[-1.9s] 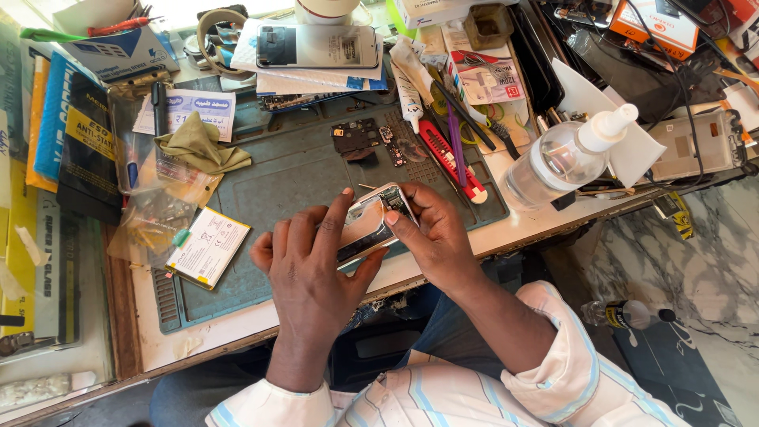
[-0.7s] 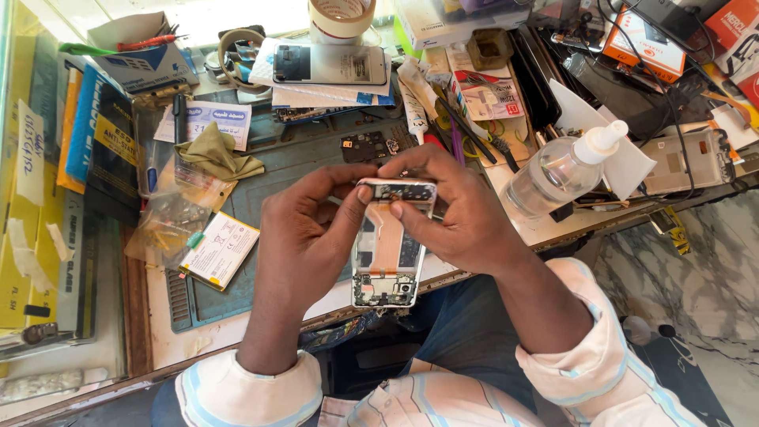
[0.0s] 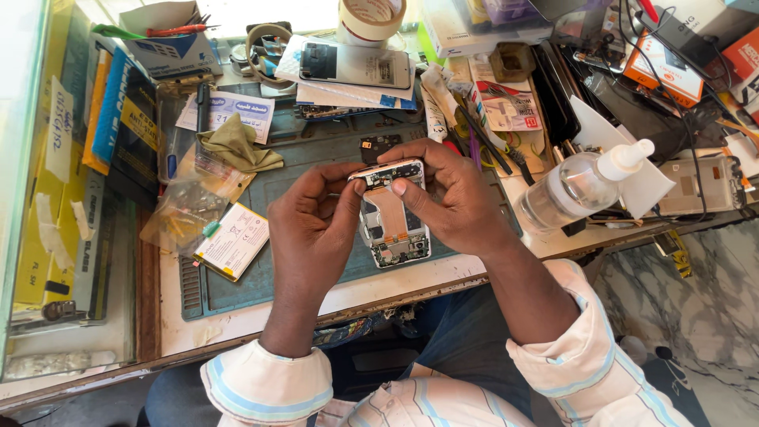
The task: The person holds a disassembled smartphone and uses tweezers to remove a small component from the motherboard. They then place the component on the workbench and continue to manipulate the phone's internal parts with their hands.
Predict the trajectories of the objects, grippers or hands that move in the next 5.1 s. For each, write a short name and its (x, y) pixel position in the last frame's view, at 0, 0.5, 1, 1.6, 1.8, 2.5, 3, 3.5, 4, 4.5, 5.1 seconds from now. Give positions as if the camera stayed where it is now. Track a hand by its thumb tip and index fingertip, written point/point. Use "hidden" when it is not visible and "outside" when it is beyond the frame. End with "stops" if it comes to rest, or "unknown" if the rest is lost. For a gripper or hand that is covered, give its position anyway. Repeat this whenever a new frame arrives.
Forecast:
left hand: (360, 185)/(360, 170) (358, 182)/(357, 169) (362, 188)/(362, 180) (369, 199)/(368, 177) (369, 199)/(368, 175) (367, 195)/(368, 174) (364, 192)/(366, 168) (367, 199)/(364, 167) (363, 184)/(362, 174) (356, 183)/(358, 176) (355, 184)/(357, 175)
right hand: (396, 185)/(384, 161) (390, 177)/(381, 162) (387, 200)/(385, 169) (389, 195)/(392, 168) (389, 196)/(391, 169) (387, 194)/(389, 168) (393, 186)/(389, 165) (391, 191)/(386, 162) (389, 179)/(381, 161) (382, 185)/(372, 161) (374, 187)/(370, 157)

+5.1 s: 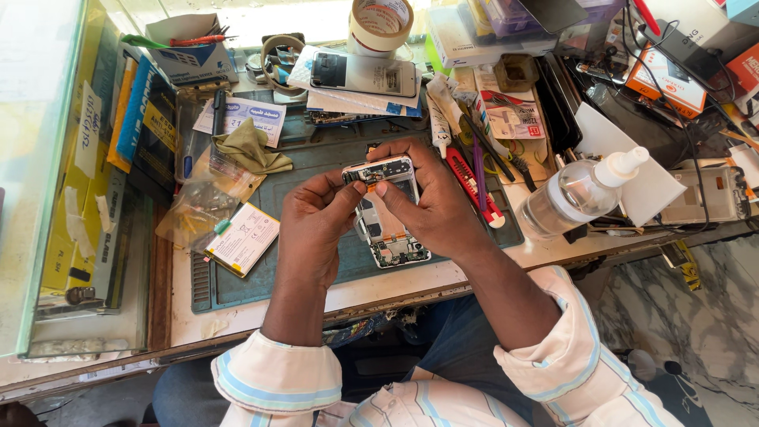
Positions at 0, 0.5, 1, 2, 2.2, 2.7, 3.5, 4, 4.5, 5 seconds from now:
left hand: (360, 184)/(362, 176) (369, 186)/(370, 174) (371, 184)/(375, 175) (358, 187)/(376, 177) (356, 186)/(374, 175) (354, 187)/(371, 174) (355, 188)/(379, 186) (362, 190)/(372, 187) (359, 189)/(365, 183) (354, 189)/(361, 183)
right hand: (378, 186)/(375, 158) (383, 180)/(381, 162) (386, 181)/(385, 164) (394, 174)/(387, 153) (390, 174)/(385, 142) (389, 172)/(384, 138) (386, 184)/(384, 140) (384, 196)/(381, 150) (382, 200)/(372, 153) (379, 199)/(372, 152)

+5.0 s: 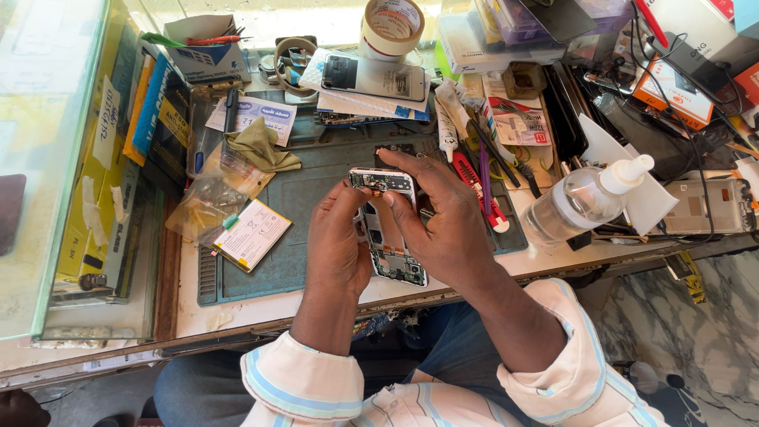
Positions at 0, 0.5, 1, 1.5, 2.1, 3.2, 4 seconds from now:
disassembled white smartphone: (390, 227) (384, 229) (383, 229) (387, 219) (397, 221) (398, 208) (399, 208)
left hand: (363, 188)/(370, 183) (354, 185)/(363, 179) (360, 187)/(366, 178) (365, 187)/(379, 176) (387, 186)/(399, 181) (411, 193)/(415, 152) (414, 192)/(418, 151)
right hand: (387, 198)/(383, 151) (377, 203)/(377, 149) (379, 200)/(375, 151) (391, 195)/(390, 154) (410, 183)/(405, 152) (434, 198)/(420, 176) (425, 198)/(426, 177)

